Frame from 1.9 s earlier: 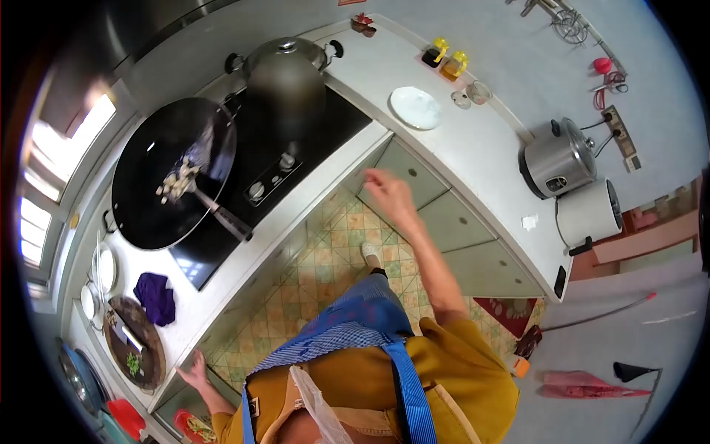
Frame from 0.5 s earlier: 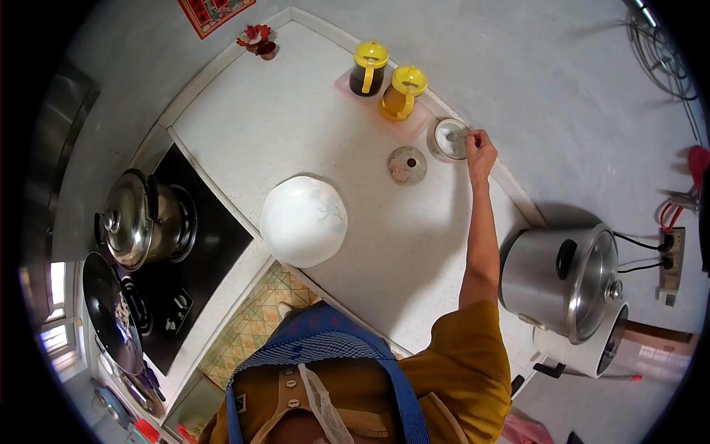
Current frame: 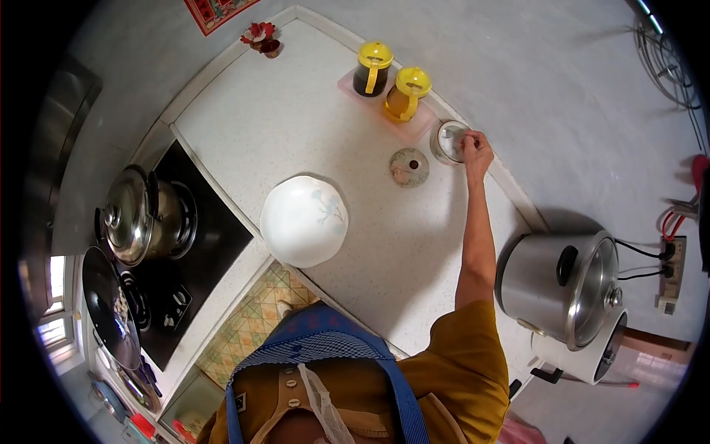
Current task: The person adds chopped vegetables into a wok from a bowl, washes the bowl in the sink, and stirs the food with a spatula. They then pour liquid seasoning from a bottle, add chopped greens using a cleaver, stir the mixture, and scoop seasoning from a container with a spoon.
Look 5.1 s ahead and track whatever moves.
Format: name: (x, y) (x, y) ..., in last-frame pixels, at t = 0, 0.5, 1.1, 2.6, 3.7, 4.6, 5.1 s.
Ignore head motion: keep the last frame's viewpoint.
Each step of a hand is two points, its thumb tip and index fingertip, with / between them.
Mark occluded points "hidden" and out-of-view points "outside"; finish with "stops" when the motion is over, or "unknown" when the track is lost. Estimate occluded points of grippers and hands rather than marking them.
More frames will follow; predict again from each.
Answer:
small metal seasoning spoon: (457, 137) (462, 140) (164, 227) hidden hidden hidden hidden
long metal spatula: (132, 336) (132, 336) (132, 336) (132, 336) (112, 328) (113, 329) (134, 375)
small pale meat pieces: (122, 307) (122, 307) (122, 307) (122, 307) (116, 308) (123, 315) (117, 344)
left hand: (256, 339)/(258, 340) (264, 347)/(265, 346) (264, 374)/(263, 369) (269, 367)/(270, 362) (227, 418)/(228, 417) (155, 390)/(162, 384) (157, 389)/(164, 384)
right hand: (470, 135)/(467, 133) (482, 142)/(478, 141) (165, 213)/(165, 208) (432, 147)/(440, 126) (126, 350)/(115, 344) (128, 361)/(116, 352) (148, 411)/(136, 399)

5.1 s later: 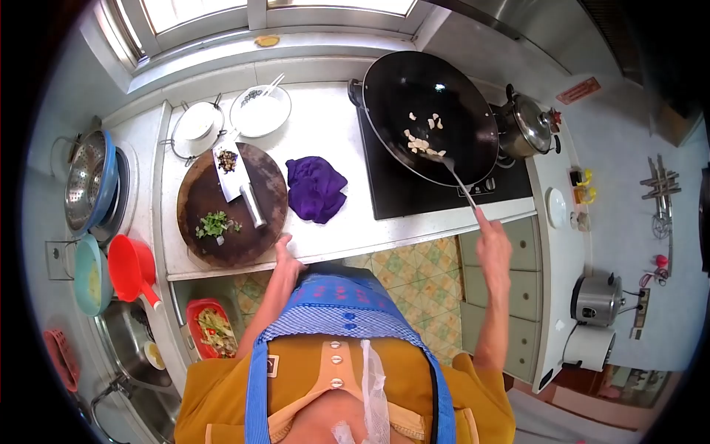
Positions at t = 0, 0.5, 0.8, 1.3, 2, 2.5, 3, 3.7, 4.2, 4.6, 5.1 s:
long metal spatula: (463, 188) (443, 140) (463, 190) (458, 114) (475, 148) (453, 151) (438, 135) (469, 144) (460, 132) (451, 162) (454, 146)
steel cleaver: (235, 178) (235, 178) (235, 178) (235, 178) (235, 178) (235, 178) (235, 178) (235, 178) (231, 172) (230, 175) (270, 168)
minced garlic and black beans: (227, 161) (227, 161) (227, 161) (227, 161) (227, 161) (227, 161) (227, 161) (227, 161) (227, 158) (227, 160) (285, 139)
small pale meat pieces: (423, 140) (427, 125) (429, 139) (430, 113) (422, 126) (413, 118) (416, 121) (421, 125) (424, 128) (429, 132) (431, 123)
left hand: (290, 234)/(301, 237) (287, 231)/(299, 233) (288, 232)/(299, 236) (286, 234)/(295, 239) (286, 232)/(294, 238) (288, 232)/(298, 234) (286, 234)/(284, 255) (261, 225)/(243, 222) (258, 211)/(254, 211) (254, 218)/(250, 216) (279, 243)/(278, 219)
right hand: (486, 235)/(480, 210) (464, 183)/(460, 162) (497, 243)/(490, 218) (470, 146)/(469, 127) (504, 165)/(499, 161) (487, 165)/(489, 170) (469, 157)/(465, 155) (501, 162)/(499, 160) (495, 161)/(484, 146) (484, 204)/(473, 185) (478, 187)/(474, 166)

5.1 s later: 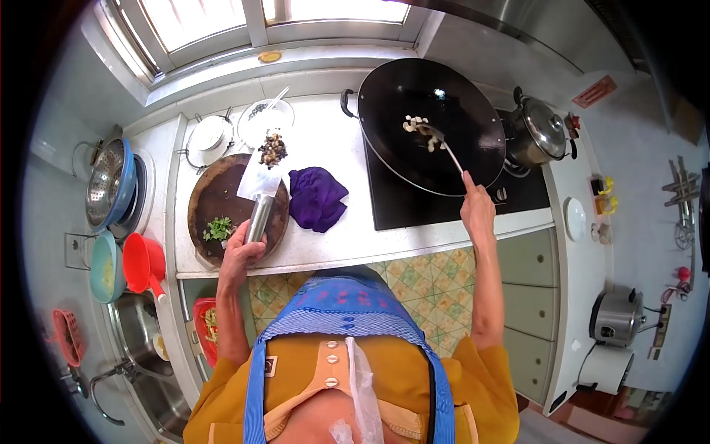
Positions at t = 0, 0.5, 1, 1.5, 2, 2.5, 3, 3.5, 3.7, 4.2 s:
long metal spatula: (450, 153) (453, 175) (455, 152) (459, 149) (475, 155) (494, 185) (484, 184) (472, 168) stops
steel cleaver: (263, 178) (307, 156) (332, 158) (339, 166) (350, 164) (360, 155) (406, 126) (413, 126) (414, 127) (413, 119)
minced garlic and black beans: (272, 150) (322, 130) (337, 137) (345, 144) (356, 145) (374, 138) (413, 127) (408, 148) stops
small pale meat pieces: (419, 129) (422, 135) (428, 133) (426, 124) (432, 140) (453, 142) (453, 142) (453, 142) hidden hidden
left hand: (262, 246)/(264, 225) (285, 232)/(291, 204) (301, 237)/(307, 210) (305, 245)/(312, 217) (314, 241)/(322, 215) (332, 223)/(339, 200) (366, 132)/(371, 127) (371, 131)/(376, 122) (360, 140)/(372, 125) (363, 139)/(369, 126)
right hand: (475, 196)/(471, 173) (483, 220)/(472, 197) (486, 194)/(475, 172) (478, 195)/(472, 171) (500, 200)/(494, 177) (518, 243)/(517, 221) (509, 241)/(510, 221) (498, 209)/(497, 193) stops

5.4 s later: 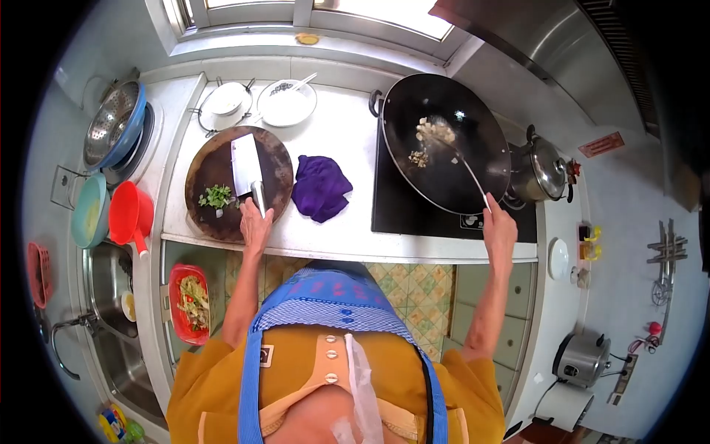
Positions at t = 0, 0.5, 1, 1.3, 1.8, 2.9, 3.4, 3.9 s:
long metal spatula: (468, 168) (463, 146) (463, 202) (470, 151) (469, 183) (477, 210) (467, 143) (475, 168)
small pale meat pieces: (435, 132) (439, 134) (444, 149) (444, 142) (441, 158) (437, 154) (440, 145) (439, 157)
left hand: (268, 209)/(250, 198) (269, 218)/(253, 213) (275, 240)/(258, 232) (281, 274)/(274, 276) (283, 237)/(289, 236) stops
right hand: (487, 211)/(490, 195) (473, 178)/(475, 164) (482, 243)/(484, 225) (478, 183)/(481, 169) (478, 219)/(482, 200) (497, 253)/(499, 231) (474, 176)/(478, 161) (482, 199)/(487, 185)

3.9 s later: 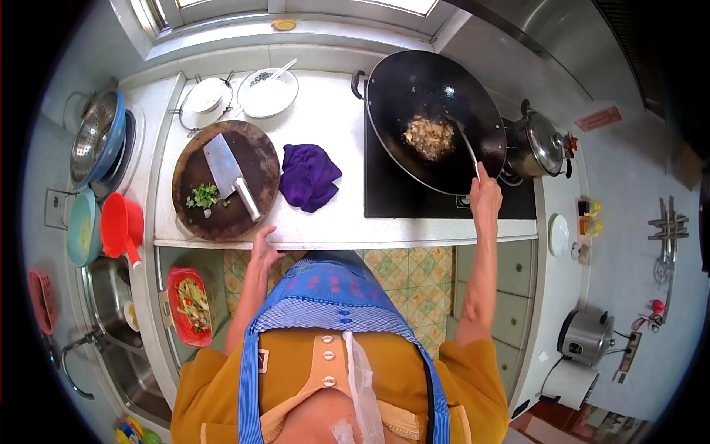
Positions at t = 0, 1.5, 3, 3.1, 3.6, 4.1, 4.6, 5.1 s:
long metal spatula: (468, 147) (488, 181) (418, 172) (427, 165) (426, 141) (477, 158) (488, 178) (486, 185)
teal plastic bowl: (83, 228) (83, 228) (73, 233) (81, 226) (77, 252) (82, 240) (274, 151) (436, 82)
pale green vegetable slices: (85, 234) (85, 234) (81, 240) (86, 232) (82, 255) (85, 238) (258, 139) (414, 64)
small pale meat pieces: (429, 137) (435, 144) (404, 135) (404, 135) (420, 132) (432, 131) (452, 135) (465, 136)
left hand: (273, 227)/(280, 225) (275, 228)/(280, 227) (94, 237)/(94, 234) (95, 227)/(98, 223) (87, 258)/(100, 247) (99, 278)/(101, 257) (227, 210)/(225, 186) (378, 92)/(375, 80)
right hand: (477, 179)/(482, 164) (508, 219)/(509, 199) (464, 202)/(470, 184) (470, 205)/(477, 188) (453, 178)/(459, 163) (493, 186)/(493, 169) (500, 220)/(502, 200) (498, 230)/(501, 209)

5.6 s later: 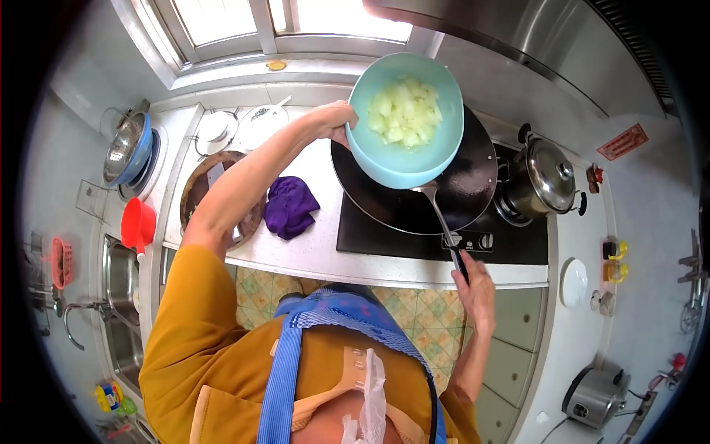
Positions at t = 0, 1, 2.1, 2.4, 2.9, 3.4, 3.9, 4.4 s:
long metal spatula: (444, 226) (420, 220) stops
teal plastic bowl: (405, 120) (339, 130) (369, 91) (361, 90) (364, 104) (362, 92) (358, 101) (355, 102)
pale green vegetable slices: (404, 112) (336, 140) (376, 128) (379, 144) (384, 157) (380, 176) stops
left hand: (357, 124)/(363, 124) (318, 167)/(328, 159) (350, 126)/(333, 97) (342, 125)/(334, 103) (345, 143)/(345, 122) (342, 132)/(342, 112) (340, 142)/(344, 122) (335, 143)/(337, 125)
right hand: (464, 270)/(471, 246) (400, 144)/(396, 146) (380, 147)/(384, 135) (390, 113)/(384, 103) (375, 142)/(374, 131) (404, 128)/(397, 121) (351, 146)/(359, 143) (390, 103)/(387, 103)

